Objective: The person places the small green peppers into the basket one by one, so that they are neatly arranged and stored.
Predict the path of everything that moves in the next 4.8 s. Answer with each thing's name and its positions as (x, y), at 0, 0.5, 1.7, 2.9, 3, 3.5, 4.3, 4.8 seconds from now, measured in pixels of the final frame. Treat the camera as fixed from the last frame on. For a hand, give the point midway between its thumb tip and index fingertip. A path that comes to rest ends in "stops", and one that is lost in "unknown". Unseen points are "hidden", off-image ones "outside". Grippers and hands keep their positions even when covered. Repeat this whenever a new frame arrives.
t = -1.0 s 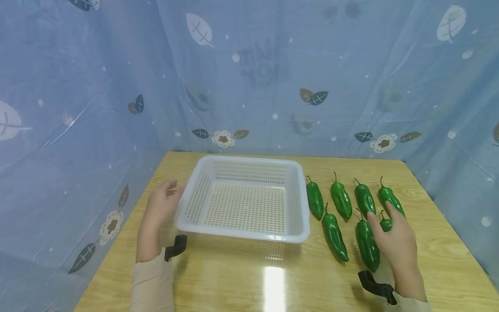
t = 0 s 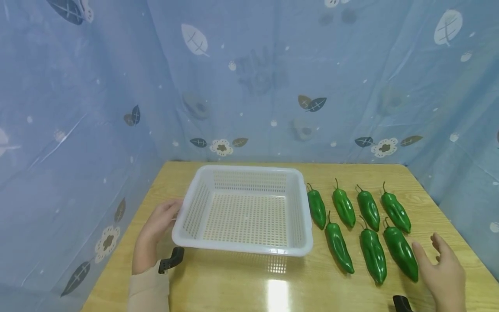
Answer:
green pepper: (401, 252) (401, 252) (394, 241) (395, 241) (395, 241) (395, 241) (396, 239) (395, 234)
right hand: (432, 238) (435, 248) (406, 240) (406, 240) (406, 241) (406, 240) stops

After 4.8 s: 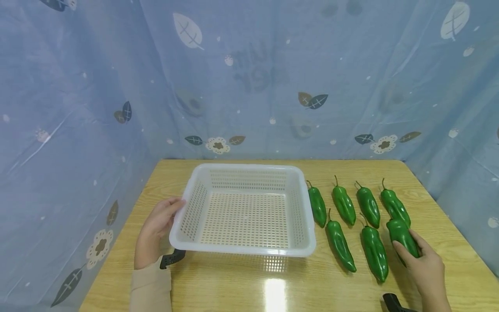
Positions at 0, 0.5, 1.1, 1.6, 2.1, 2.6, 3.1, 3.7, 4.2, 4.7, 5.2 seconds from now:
green pepper: (403, 239) (393, 226) (375, 212) (364, 205) (353, 194) (339, 185) (323, 180) (296, 177) (272, 176) (249, 179) (237, 186)
right hand: (409, 235) (397, 221) (378, 208) (366, 200) (354, 189) (341, 181) (324, 176) (297, 171) (271, 171) (249, 175) (235, 180)

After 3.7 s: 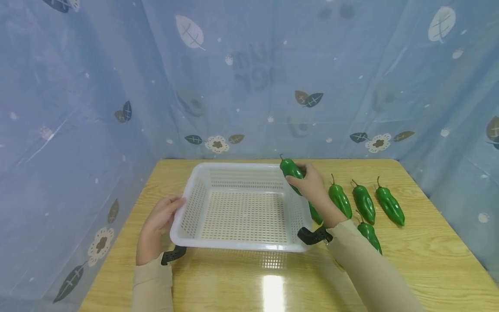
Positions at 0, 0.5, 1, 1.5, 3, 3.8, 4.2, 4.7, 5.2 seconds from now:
green pepper: (293, 175) (270, 175) (248, 178) (236, 184) (217, 202) (210, 210) (210, 211) stops
right hand: (294, 169) (269, 170) (247, 173) (234, 178) (216, 194) (209, 207) (208, 209) (204, 212) (209, 206)

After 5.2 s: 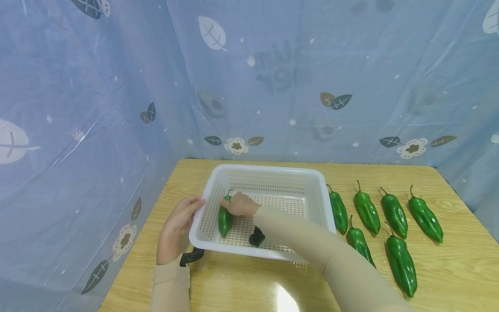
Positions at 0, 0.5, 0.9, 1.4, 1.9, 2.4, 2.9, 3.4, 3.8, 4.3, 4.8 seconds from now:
right hand: (227, 209) (244, 189) (262, 181) (287, 168) (320, 162) (364, 183) (394, 218) (405, 240) (402, 247) (398, 249) (397, 251)

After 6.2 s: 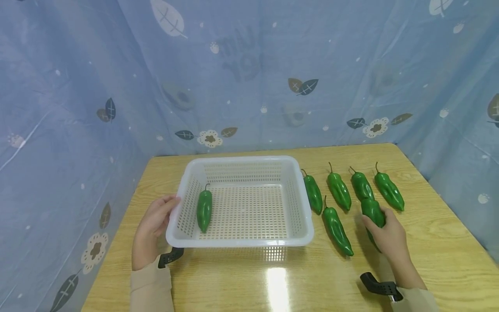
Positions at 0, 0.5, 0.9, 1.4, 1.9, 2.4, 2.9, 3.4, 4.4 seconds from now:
green pepper: (374, 221) (363, 198) (344, 182) (321, 168) (289, 168) (263, 172) (244, 179) (236, 189) (224, 202)
right hand: (375, 213) (364, 189) (345, 173) (320, 158) (287, 158) (261, 164) (241, 175) (232, 188) (221, 206)

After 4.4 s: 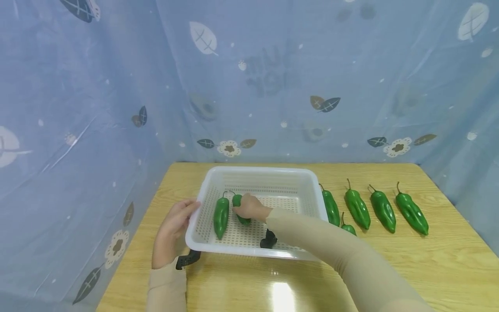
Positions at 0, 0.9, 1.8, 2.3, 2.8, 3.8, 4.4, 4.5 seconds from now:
right hand: (237, 213) (233, 212) (237, 211) (252, 186) (272, 175) (347, 193) (354, 228) (355, 229)

